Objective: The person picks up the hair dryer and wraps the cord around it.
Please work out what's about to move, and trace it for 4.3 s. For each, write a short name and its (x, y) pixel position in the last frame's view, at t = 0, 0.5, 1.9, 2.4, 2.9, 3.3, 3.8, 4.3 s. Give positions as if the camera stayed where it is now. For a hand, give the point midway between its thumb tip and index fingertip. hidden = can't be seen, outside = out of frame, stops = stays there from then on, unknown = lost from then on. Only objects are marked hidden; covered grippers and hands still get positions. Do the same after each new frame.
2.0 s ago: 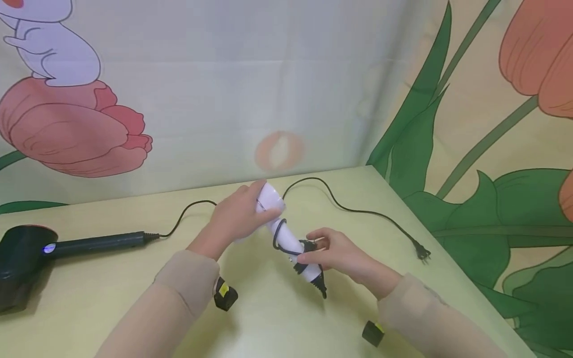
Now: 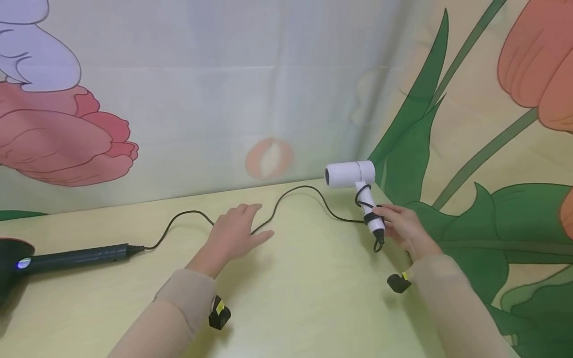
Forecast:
white hair dryer: (363, 188) (366, 187) (358, 196) (358, 197) (354, 203) stops
left hand: (262, 213) (252, 216) (246, 220) (239, 220) (190, 221) (131, 230) (62, 241) (6, 255)
right hand: (360, 203) (365, 199) (358, 209) (363, 208) (371, 214) (369, 224) (370, 230) (377, 239)

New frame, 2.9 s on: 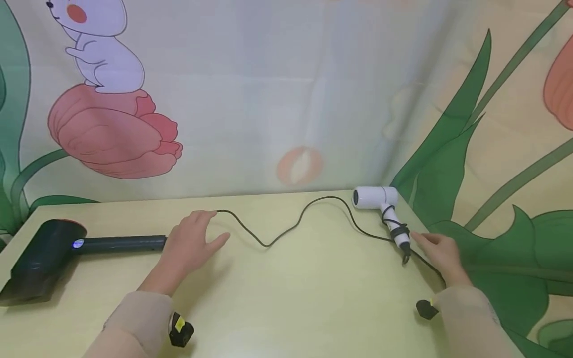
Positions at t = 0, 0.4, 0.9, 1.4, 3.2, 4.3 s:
left hand: (222, 218) (170, 223) (112, 227) (64, 235) unknown
right hand: (397, 228) (395, 238) (395, 244) (403, 254) (405, 276) (367, 290)

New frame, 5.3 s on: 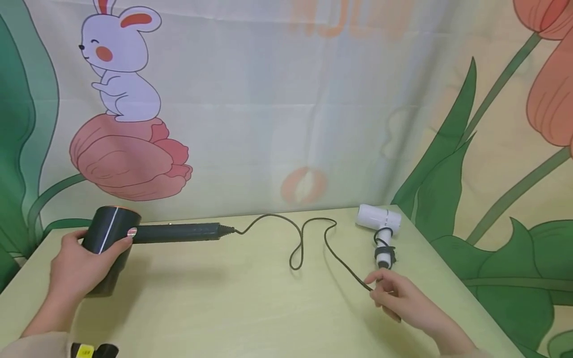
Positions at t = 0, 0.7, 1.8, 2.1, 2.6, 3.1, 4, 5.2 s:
dark green hair dryer: (141, 235) (170, 222) (187, 194) (201, 197) (230, 218) (252, 260) (231, 257) (204, 230)
left hand: (119, 229) (145, 214) (166, 200) (179, 203) (206, 214) (231, 239) (206, 239) (179, 224)
right hand: (352, 277) (329, 242) (299, 255) (286, 264) (280, 266) (287, 253) (291, 238) (290, 232)

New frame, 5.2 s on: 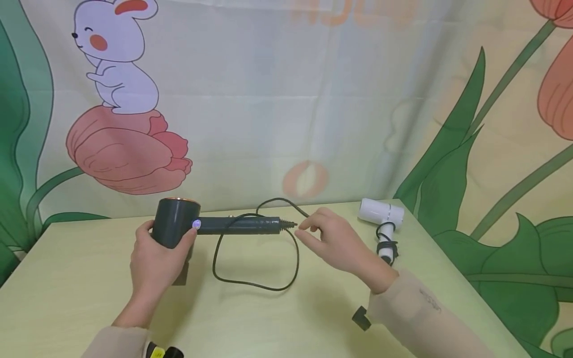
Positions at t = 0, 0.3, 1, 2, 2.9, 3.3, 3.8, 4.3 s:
dark green hair dryer: (204, 226) (200, 221) (212, 239) (223, 269) (210, 262) (204, 252) (195, 241) (176, 229)
left hand: (179, 219) (175, 217) (186, 226) (199, 246) (187, 247) (180, 240) (171, 234) (154, 227)
right hand: (291, 227) (307, 222) (311, 201) (303, 161) (305, 121) (309, 130) (315, 156) (314, 239)

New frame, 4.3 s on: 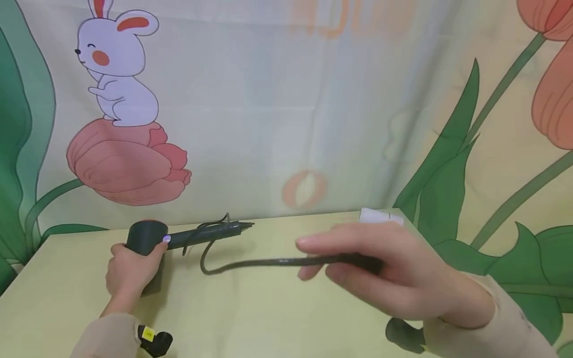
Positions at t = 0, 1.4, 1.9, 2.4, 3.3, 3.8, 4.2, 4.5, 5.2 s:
dark green hair dryer: (174, 240) (162, 221) (170, 209) (190, 223) (206, 270) (194, 284) (177, 303) (177, 316) (182, 290)
left hand: (152, 238) (143, 225) (151, 214) (168, 218) (191, 243) (182, 250) (173, 260) (175, 271) (173, 255)
right hand: (310, 250) (297, 332) (303, 292) (307, 258) (332, 212) (358, 206) (379, 206) (382, 202) (394, 168)

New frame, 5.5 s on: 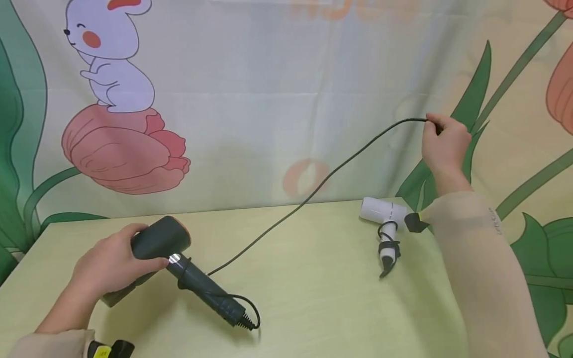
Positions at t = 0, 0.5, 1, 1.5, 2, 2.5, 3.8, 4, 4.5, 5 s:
dark green hair dryer: (182, 267) (159, 239) (138, 222) (122, 218) (112, 219) (110, 211) (145, 194) (170, 222) (206, 287) (205, 292)
left hand: (166, 238) (137, 223) (118, 216) (105, 218) (99, 224) (95, 220) (128, 199) (151, 211) (189, 251) (191, 255)
right hand: (406, 124) (398, 86) (358, 104) (316, 293) (312, 337) unknown

